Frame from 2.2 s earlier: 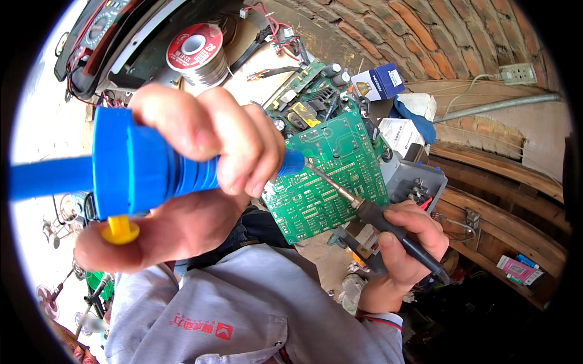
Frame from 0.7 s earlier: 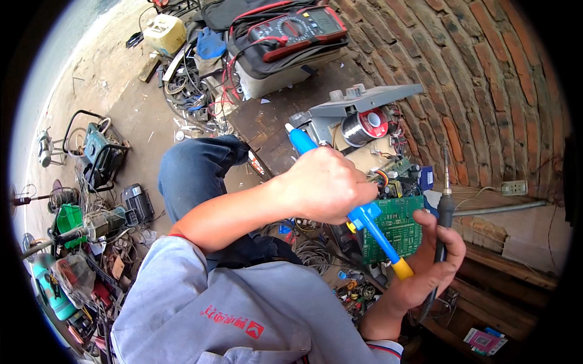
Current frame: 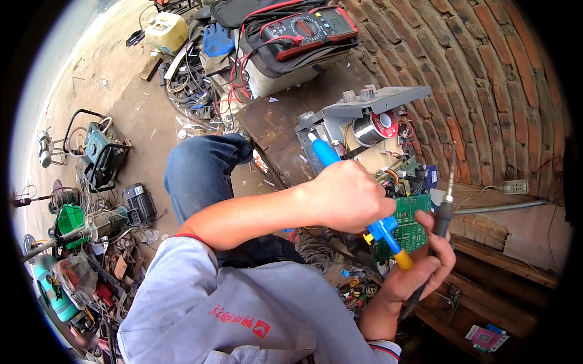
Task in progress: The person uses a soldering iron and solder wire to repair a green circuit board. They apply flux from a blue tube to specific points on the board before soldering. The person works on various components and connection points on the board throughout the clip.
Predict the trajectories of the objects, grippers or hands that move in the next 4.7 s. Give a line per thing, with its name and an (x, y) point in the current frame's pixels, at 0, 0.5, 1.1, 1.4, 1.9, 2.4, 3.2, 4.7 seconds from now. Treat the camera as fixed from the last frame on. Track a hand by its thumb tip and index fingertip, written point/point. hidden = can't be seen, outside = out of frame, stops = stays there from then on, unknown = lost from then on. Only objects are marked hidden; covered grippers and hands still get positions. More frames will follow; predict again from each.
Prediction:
blue desoldering pump: (372, 217) (278, 123) (270, 145) (285, 144) (299, 147) stops
black-handled soldering iron: (442, 221) (444, 259) (403, 251) (462, 265) (462, 263) (448, 267) (454, 265) (436, 256)
green circuit board: (404, 226) (404, 226) (404, 226) (436, 227) (437, 228) (427, 231) stops
left hand: (366, 213)/(367, 205) (309, 130)/(296, 121) (273, 153)/(259, 129) (294, 160)/(284, 132) (368, 181)/(376, 168) (405, 218)/(418, 208) (408, 193)/(411, 186) (335, 232)/(342, 226)
right hand: (435, 259)/(432, 236) (405, 265)/(431, 263) (381, 260)/(393, 260) (439, 261)/(450, 266) (438, 262)/(451, 266) (421, 266)/(439, 270) (433, 271)/(445, 271) (405, 269)/(427, 263)

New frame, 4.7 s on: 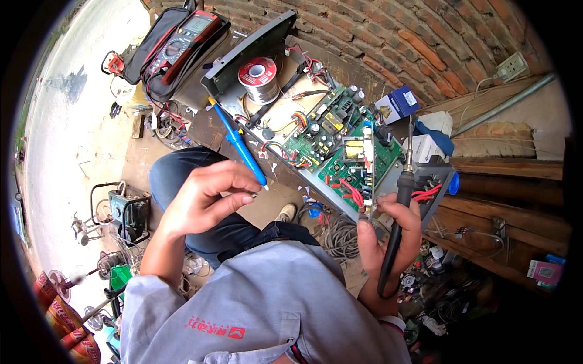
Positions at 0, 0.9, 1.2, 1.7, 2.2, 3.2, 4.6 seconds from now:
black-handled soldering iron: (404, 191) (387, 180) (384, 182) (386, 180) (429, 203) (444, 181) (407, 210)
green circuit board: (366, 164) (341, 149) (341, 149) (341, 149) (341, 149) (377, 150) (376, 158)
small black transistor: (252, 194) (328, 187) (324, 188) (325, 187) hidden hidden hidden
left hand: (250, 200)/(254, 191) (311, 199)/(327, 162) (308, 200)/(325, 163) (307, 203)/(317, 166) (269, 171)/(270, 168) (314, 158)/(312, 157) (308, 191)/(315, 167)
right hand: (363, 220)/(389, 205) (330, 213)/(360, 212) (325, 210)/(356, 210) (336, 216)/(366, 215) (373, 226)/(404, 218) (410, 201)/(437, 194) (376, 230)/(395, 223)

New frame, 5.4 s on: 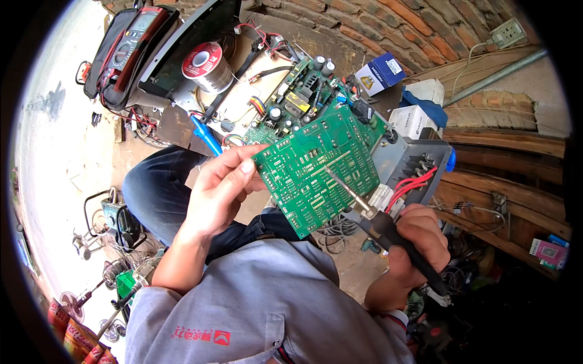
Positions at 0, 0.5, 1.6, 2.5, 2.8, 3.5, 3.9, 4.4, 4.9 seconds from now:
black-handled soldering iron: (384, 227) (400, 209) (399, 198) (383, 221) stops
green circuit board: (317, 170) (339, 170) (332, 169) stops
left hand: (246, 160)/(269, 148) (306, 171)/(308, 146) (302, 179)/(305, 154) (304, 178)/(306, 155) (310, 177)/(309, 153) stops
right hand: (387, 254)/(403, 223) (411, 230)/(420, 213) (412, 217)/(418, 198) (386, 244)/(400, 231) stops

